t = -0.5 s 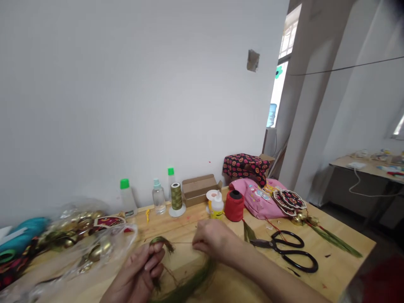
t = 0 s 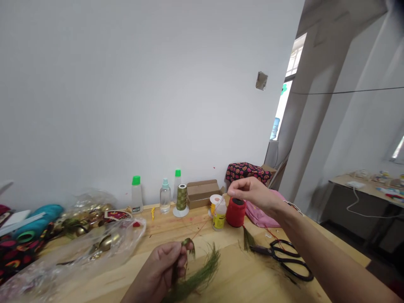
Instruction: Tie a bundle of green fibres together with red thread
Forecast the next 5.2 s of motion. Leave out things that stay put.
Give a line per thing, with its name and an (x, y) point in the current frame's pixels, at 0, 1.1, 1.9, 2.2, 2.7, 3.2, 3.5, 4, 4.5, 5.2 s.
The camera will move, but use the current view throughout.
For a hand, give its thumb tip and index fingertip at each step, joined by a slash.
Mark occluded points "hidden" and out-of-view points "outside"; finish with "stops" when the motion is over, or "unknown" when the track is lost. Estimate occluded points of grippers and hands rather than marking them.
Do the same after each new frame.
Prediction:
small bundle of green fibres: (185, 244) (163, 227) (170, 230) (166, 227) (169, 228) (172, 234) (171, 234) (168, 238) (175, 237) (178, 240)
piece of red thread: (206, 221) (195, 200) (180, 243) (176, 241) (186, 236) (191, 246) (184, 249) (227, 152) (173, 268) hidden
left hand: (184, 245)/(187, 254) (164, 230)/(166, 227) (169, 237)/(170, 235) (163, 235)/(165, 230) (167, 235)/(170, 230) (173, 234)/(176, 236) (174, 234)/(175, 235) (172, 234)/(174, 237) (177, 236)/(178, 242) (178, 240)/(180, 248)
right hand: (229, 193)/(230, 198) (209, 173)/(210, 179) (178, 238)/(182, 243) (180, 240)/(175, 249) (197, 235)/(202, 252) (201, 238)/(200, 247) (193, 234)/(193, 245) (241, 146)/(233, 150) (181, 257)/(183, 268) (183, 244)/(179, 260)

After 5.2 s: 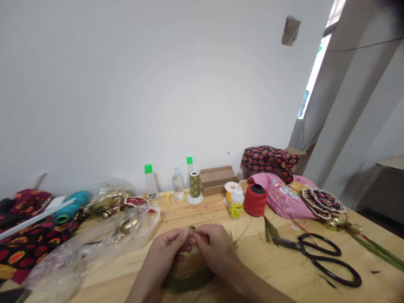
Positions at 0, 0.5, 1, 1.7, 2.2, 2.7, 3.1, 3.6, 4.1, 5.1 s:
small bundle of green fibres: (191, 229) (190, 227) (189, 229) (202, 238) (201, 232) (203, 237) (205, 241) (208, 246) (208, 248) (209, 250)
piece of red thread: hidden hidden (191, 234) (197, 229) (197, 227) hidden hidden hidden (204, 232) (206, 236)
left hand: (190, 230)/(194, 237) (189, 227)/(196, 228) (189, 231)/(191, 233) (200, 240)/(206, 239) (197, 229)/(200, 235) (201, 235)/(193, 255) (199, 233)/(191, 255) (205, 235)/(201, 255) (205, 238)/(203, 251) (204, 239)/(195, 256)
right hand: (196, 234)/(194, 249) (192, 235)/(188, 249) (196, 236)/(191, 236) (198, 224)/(197, 231) (201, 221)/(196, 224) (195, 235)/(188, 235) (195, 235)/(189, 238) (196, 228)/(193, 233) (202, 219)/(200, 224) (217, 227)/(203, 221)

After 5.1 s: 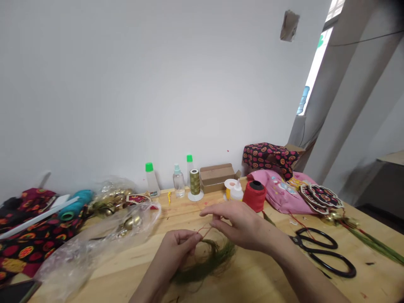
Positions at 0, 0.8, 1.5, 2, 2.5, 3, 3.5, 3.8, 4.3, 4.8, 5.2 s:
small bundle of green fibres: (209, 244) (209, 246) (208, 247) (209, 249) (209, 249) (210, 251) (209, 250) (208, 249) (207, 247) (205, 246) (200, 241)
piece of red thread: (205, 231) (206, 241) (208, 235) (208, 234) (209, 235) (210, 238) (203, 241) (203, 239) (203, 236) (203, 232) (199, 228)
left hand: (203, 234)/(195, 250) (211, 242)/(207, 256) (207, 235)/(204, 249) (208, 235)/(205, 247) (207, 236)/(203, 248) (210, 236)/(206, 249) (209, 236)/(203, 251) (208, 236)/(205, 249) (205, 234)/(200, 250) (203, 231)/(201, 244) (198, 227)/(197, 237)
right hand: (216, 222)/(202, 216) (203, 230)/(193, 227) (212, 232)/(211, 238) (213, 225)/(212, 228) (216, 223)/(222, 230) (217, 221)/(226, 232) (199, 237)/(203, 244) (202, 234)/(204, 241) (203, 231)/(208, 239) (207, 225)/(211, 237) (207, 233)/(206, 244)

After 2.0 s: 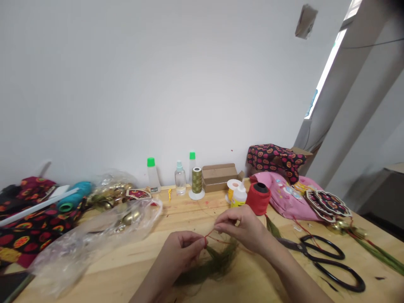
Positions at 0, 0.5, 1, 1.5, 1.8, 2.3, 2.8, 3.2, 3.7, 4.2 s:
small bundle of green fibres: (210, 251) (210, 251) (211, 254) (210, 252) (209, 251) (209, 249) (206, 248) (201, 242) (201, 241) (204, 244)
piece of red thread: (210, 236) (210, 236) (211, 239) (204, 242) (204, 241) (204, 237) (204, 233) (200, 228) (199, 227) (200, 231)
left hand: (210, 237)/(206, 248) (209, 237)/(204, 250) (212, 238)/(206, 251) (210, 238)/(203, 252) (210, 237)/(206, 251) (207, 235)/(200, 252) (205, 231)/(201, 245) (199, 227)/(198, 238) (200, 226)/(200, 235) (204, 231)/(200, 245)
right hand: (215, 227)/(214, 229) (218, 224)/(224, 232) (219, 222)/(229, 234) (200, 237)/(203, 245) (203, 234)/(205, 242) (205, 232)/(209, 240) (209, 226)/(213, 239) (208, 234)/(207, 246) (203, 229)/(198, 241) (203, 232)/(196, 238)

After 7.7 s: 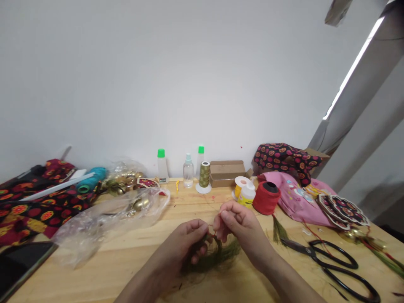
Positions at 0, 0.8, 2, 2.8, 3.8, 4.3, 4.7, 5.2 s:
small bundle of green fibres: (216, 242) (214, 243) (203, 230) (205, 231) (206, 231) (204, 223) (205, 227) (212, 220)
piece of red thread: (212, 229) (214, 226) (210, 211) (208, 213) (208, 218) (203, 214) (207, 210) (215, 213)
left hand: (211, 224)/(210, 237) (215, 231)/(213, 231) (207, 216)/(209, 214) (206, 220)/(205, 214) (208, 225)/(206, 214) (204, 218)/(201, 211) (207, 213)/(205, 208) (213, 218)/(206, 208)
right hand: (222, 210)/(222, 217) (224, 204)/(222, 199) (209, 231)/(202, 221) (212, 231)/(209, 206) (213, 230)/(210, 205) (206, 232)/(205, 210) (206, 225)/(203, 211) (222, 204)/(216, 218)

